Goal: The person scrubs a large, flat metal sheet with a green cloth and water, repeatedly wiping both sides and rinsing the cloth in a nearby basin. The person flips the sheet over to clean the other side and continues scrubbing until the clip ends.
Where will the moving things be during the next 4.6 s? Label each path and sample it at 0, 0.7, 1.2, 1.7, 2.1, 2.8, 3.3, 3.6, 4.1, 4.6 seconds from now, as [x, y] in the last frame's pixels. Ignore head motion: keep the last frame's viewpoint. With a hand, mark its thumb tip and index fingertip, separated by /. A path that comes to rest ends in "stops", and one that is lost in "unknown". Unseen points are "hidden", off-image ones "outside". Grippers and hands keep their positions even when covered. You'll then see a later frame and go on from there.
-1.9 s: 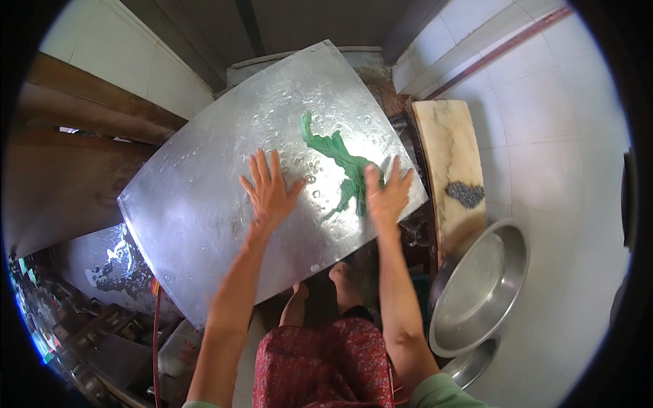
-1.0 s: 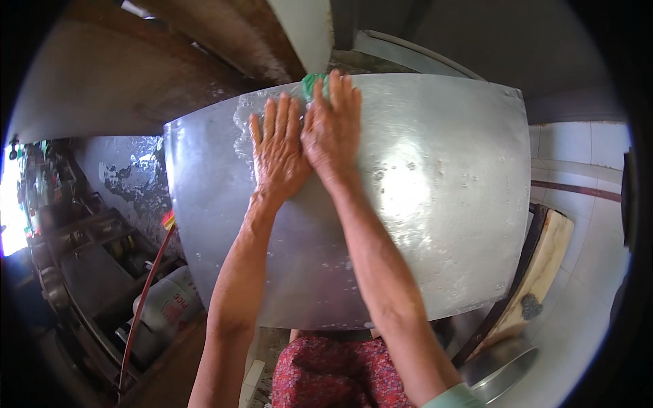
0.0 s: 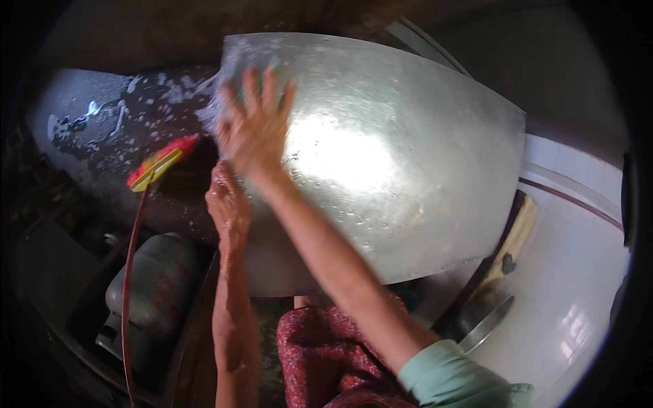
green cloth: [263, 90] [418, 191] [463, 230] [450, 237] [435, 244] [467, 199] [467, 199] [467, 199] [467, 199] [518, 264]
left hand: [222, 164]/[228, 163] [234, 219]/[203, 213] [206, 232]/[196, 227] [257, 241]/[238, 229] [424, 216]/[425, 216] [502, 260]/[502, 264] [494, 314]/[491, 318] [455, 297]/[456, 302] [463, 214]/[459, 202] [516, 242]/[515, 239]
right hand: [225, 118]/[227, 87] [254, 158]/[272, 124] [477, 223]/[485, 214] [295, 251]/[304, 235] [483, 306]/[481, 294] [491, 297]/[487, 280] [461, 329]/[458, 322] [458, 317]/[457, 310] [494, 223]/[487, 217] [511, 285]/[512, 280]

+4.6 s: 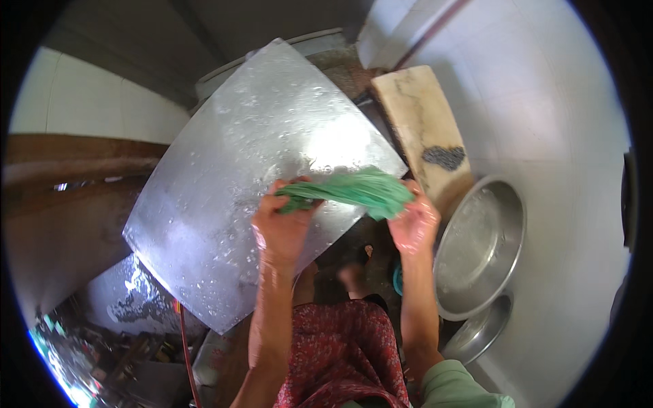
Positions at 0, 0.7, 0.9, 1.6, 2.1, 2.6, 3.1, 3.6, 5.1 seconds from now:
green cloth: [352, 191] [450, 231] [459, 232] [449, 229] [460, 227] [373, 181] [335, 79] [182, 133] [241, 282]
large flat metal sheet: [255, 178] [255, 178] [255, 178] [255, 178] [255, 178] [255, 178] [255, 178] [255, 178] [240, 202]
left hand: [282, 196]/[285, 191] [430, 209]/[419, 216] [455, 207]/[451, 225] [448, 206]/[448, 221] [452, 227]/[446, 229] [343, 187]/[340, 168] [300, 132]/[287, 106] [180, 173]/[162, 164] [198, 304]/[216, 309]
right hand: [412, 201]/[409, 194] [457, 244]/[459, 241] [453, 247]/[452, 245] [446, 230]/[444, 229] [457, 229]/[452, 229] [377, 184]/[375, 178] [325, 87]/[339, 67] [183, 146]/[181, 133] [248, 281]/[245, 278]

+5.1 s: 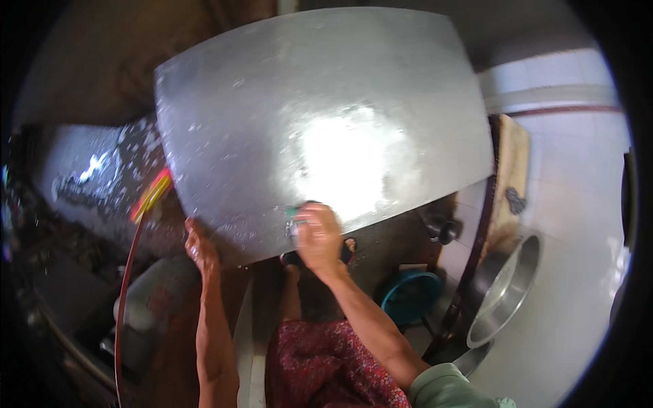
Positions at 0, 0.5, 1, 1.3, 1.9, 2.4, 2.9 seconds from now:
green cloth: [295, 217] hidden hidden hidden [468, 256] [530, 197] [521, 140]
large flat metal sheet: [318, 133] [331, 130] [334, 142] [346, 148] [362, 145] stops
left hand: [188, 219]/[205, 238] [179, 220]/[195, 241] [161, 223]/[177, 244] [183, 231]/[199, 250] [200, 232]/[217, 251] [190, 234]/[204, 244] [192, 233]/[209, 245]
right hand: [304, 221]/[302, 215] [445, 181]/[433, 174] [435, 224]/[431, 216] [461, 231]/[460, 226] [482, 239]/[468, 237] [525, 177]/[519, 176] [512, 128]/[520, 126]

